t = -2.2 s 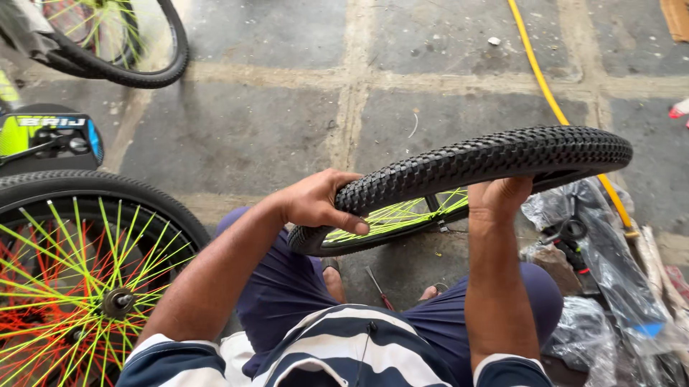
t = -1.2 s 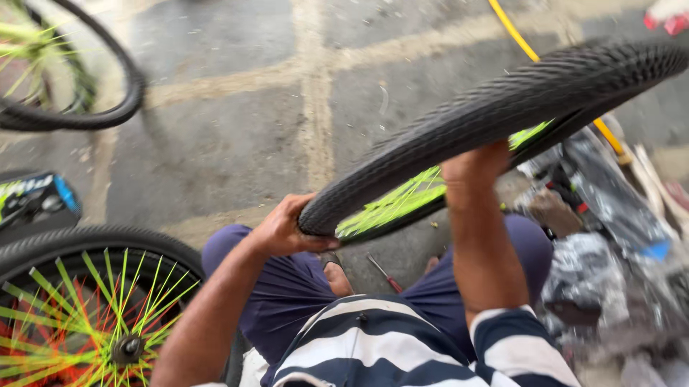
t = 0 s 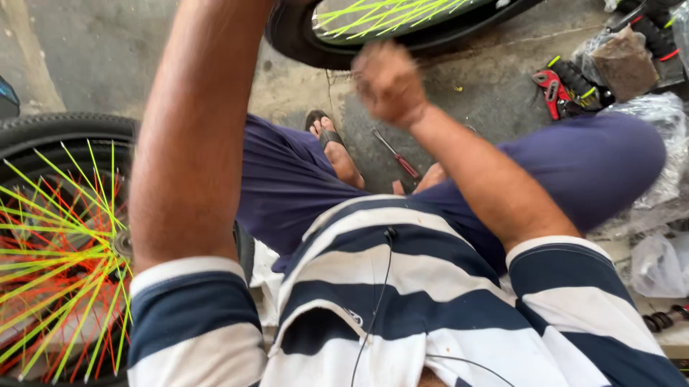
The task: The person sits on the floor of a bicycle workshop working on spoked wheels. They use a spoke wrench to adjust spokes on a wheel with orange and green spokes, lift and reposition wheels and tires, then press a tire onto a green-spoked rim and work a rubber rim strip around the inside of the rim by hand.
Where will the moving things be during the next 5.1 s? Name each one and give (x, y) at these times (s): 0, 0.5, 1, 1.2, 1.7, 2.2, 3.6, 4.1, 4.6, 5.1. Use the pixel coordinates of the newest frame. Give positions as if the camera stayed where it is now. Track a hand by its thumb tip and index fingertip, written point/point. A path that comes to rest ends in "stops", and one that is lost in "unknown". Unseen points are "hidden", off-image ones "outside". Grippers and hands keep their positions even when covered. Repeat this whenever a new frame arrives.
red-handled screwdriver: (396, 156) (382, 134) (334, 100) (340, 53) outside outside hidden outside outside (314, 1)
right hand: (366, 87)/(364, 75) (379, 137)/(379, 133) (339, 107)/(332, 97) (335, 54)/(334, 54) outside outside outside outside (242, 4)/(230, 12) (322, 11)/(316, 12)

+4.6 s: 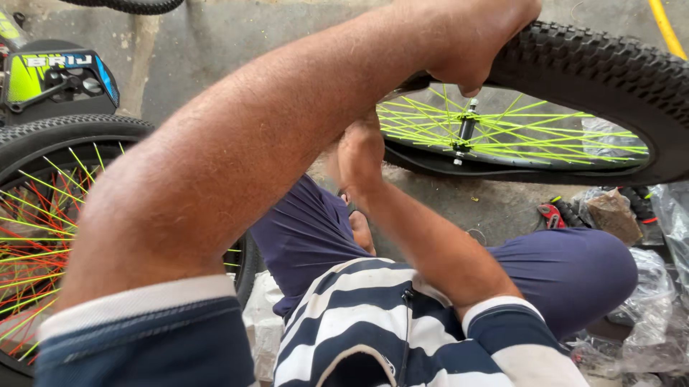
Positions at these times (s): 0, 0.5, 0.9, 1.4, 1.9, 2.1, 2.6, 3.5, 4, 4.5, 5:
green-spoked wheel with black tire: (479, 108) (473, 105) (478, 102) (485, 110) (477, 98) (473, 96) (483, 106) (492, 111) (499, 111) (507, 133) (516, 119)
red-handled screwdriver: (410, 104) (398, 113) (411, 96) (349, 97) (397, 113) (391, 99) (359, 127) (408, 133) (408, 111) (346, 122) (380, 164)
left hand: (459, 85)/(495, 35) (401, 71)/(409, 22) (404, 70)/(417, 34) (435, 90)/(450, 49) (398, 73)/(406, 10) (382, 66)/(391, 16) (405, 77)/(409, 40) (426, 96)/(414, 45) (401, 91)/(399, 53) (414, 126)/(439, 81) (442, 108)/(438, 59)
right hand: (347, 100)/(336, 102) (393, 119)/(387, 119) (395, 95)/(386, 98) (337, 99)/(339, 88) (397, 118)/(391, 116) (387, 97)/(385, 99) (362, 110)/(355, 122) (410, 138)/(409, 140) (402, 114)/(404, 114) (338, 114)/(334, 122) (377, 169)/(375, 164)

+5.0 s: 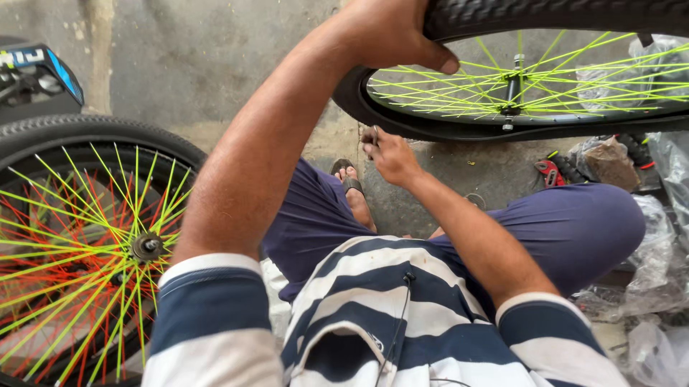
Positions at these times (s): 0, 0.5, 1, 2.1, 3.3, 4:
green-spoked wheel with black tire: (515, 75) (518, 73) (536, 68) (440, 46) (450, 40) (450, 40)
red-handled screwdriver: (372, 138) (411, 125) (409, 126) (461, 200) stops
plastic-wrapped black mudguard: hidden hidden hidden (666, 246) (676, 270) (666, 281)
left hand: (436, 69)/(427, 14) (380, 86)/(382, 45) (405, 33)/outside (372, 73)/(357, 54) (426, 184)/(430, 172) (448, 190)/(455, 180)
right hand: (369, 143)/(367, 138) (398, 126)/(396, 125) (400, 121)/(400, 109) (399, 205)/(400, 188) (642, 244)/(628, 253) (634, 372)/(648, 376)

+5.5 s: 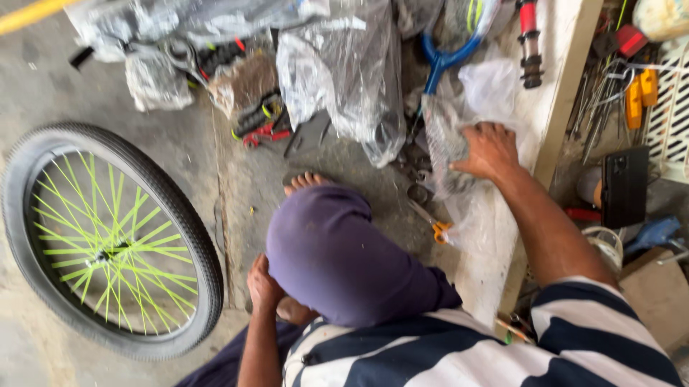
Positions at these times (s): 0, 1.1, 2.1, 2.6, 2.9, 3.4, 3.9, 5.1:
black rubber inner tube: hidden hidden hidden hidden hidden outside outside (171, 283)
plastic-wrapped black mudguard: (344, 77) (250, 36) stops
clear plastic bag of small parts: (452, 145) (449, 161) (449, 161) (449, 161) (449, 161) (449, 161) hidden hidden
left hand: (283, 262)/(273, 252) (276, 259)/(273, 247) (271, 270)/(263, 265) (278, 266)/(271, 260) (279, 266)/(272, 260) (280, 260)/(272, 254) (265, 234)/(256, 226) (124, 367)/(128, 335)
right hand: (448, 161)/(461, 124) (256, 69)/(263, 26) outside unknown

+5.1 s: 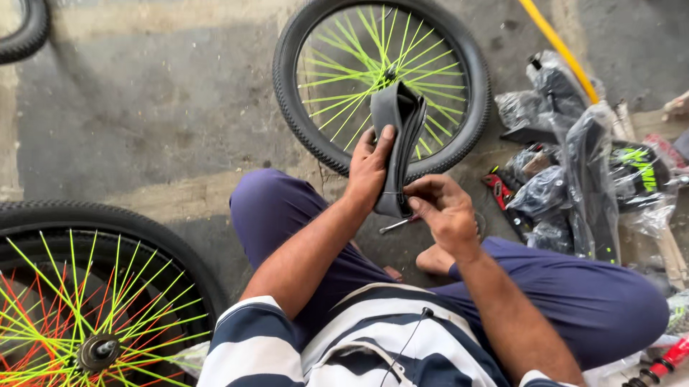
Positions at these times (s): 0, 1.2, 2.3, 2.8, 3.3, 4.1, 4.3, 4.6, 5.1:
black rubber inner tube: (396, 145) (369, 129) (375, 154) (375, 154) (375, 154) (373, 144) (376, 143) (382, 138) (381, 138)
left hand: (389, 130)/(394, 125) (383, 133)/(363, 117) outside outside outside outside outside outside (383, 146)/(385, 150)
right hand: (415, 203)/(416, 188) (449, 212)/(453, 204) (387, 140)/(384, 138) (402, 152)/(403, 151) (396, 176)/(401, 170) (379, 198)/(376, 185) (379, 189)/(380, 178) (388, 171)/(385, 158) (401, 155)/(395, 142)

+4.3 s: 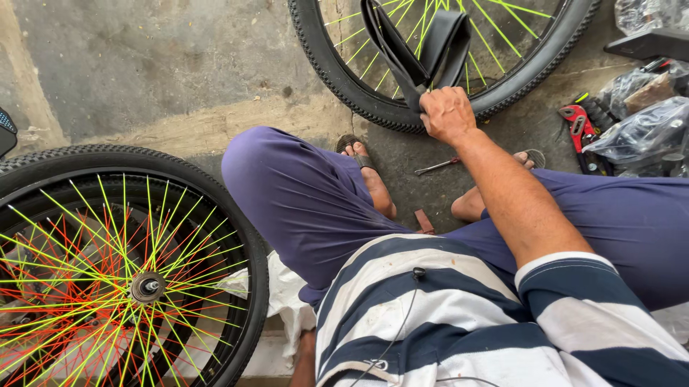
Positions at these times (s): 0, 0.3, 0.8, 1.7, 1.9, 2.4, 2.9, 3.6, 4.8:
black rubber inner tube: (422, 59) (430, 54) (422, 79) (422, 85) (394, 87) (378, 83) (364, 89) (378, 91) (383, 93)
left hand: (325, 326)/(316, 325) (309, 350)/(305, 343) (426, 82)/(430, 84) (403, 39)/(351, 25) (483, 109)/(481, 90) (480, 99)/(476, 87) (485, 98)/(484, 88) (480, 101)/(479, 94) (476, 97)/(473, 93)
right hand: (422, 117)/(425, 104) (435, 96)/(433, 79) (450, 93)/(443, 77) (529, 92)/(526, 91) (493, 111)/(491, 107) (480, 119)/(484, 112) (486, 118)/(487, 109) (484, 120)/(489, 107) (482, 121)/(488, 120)

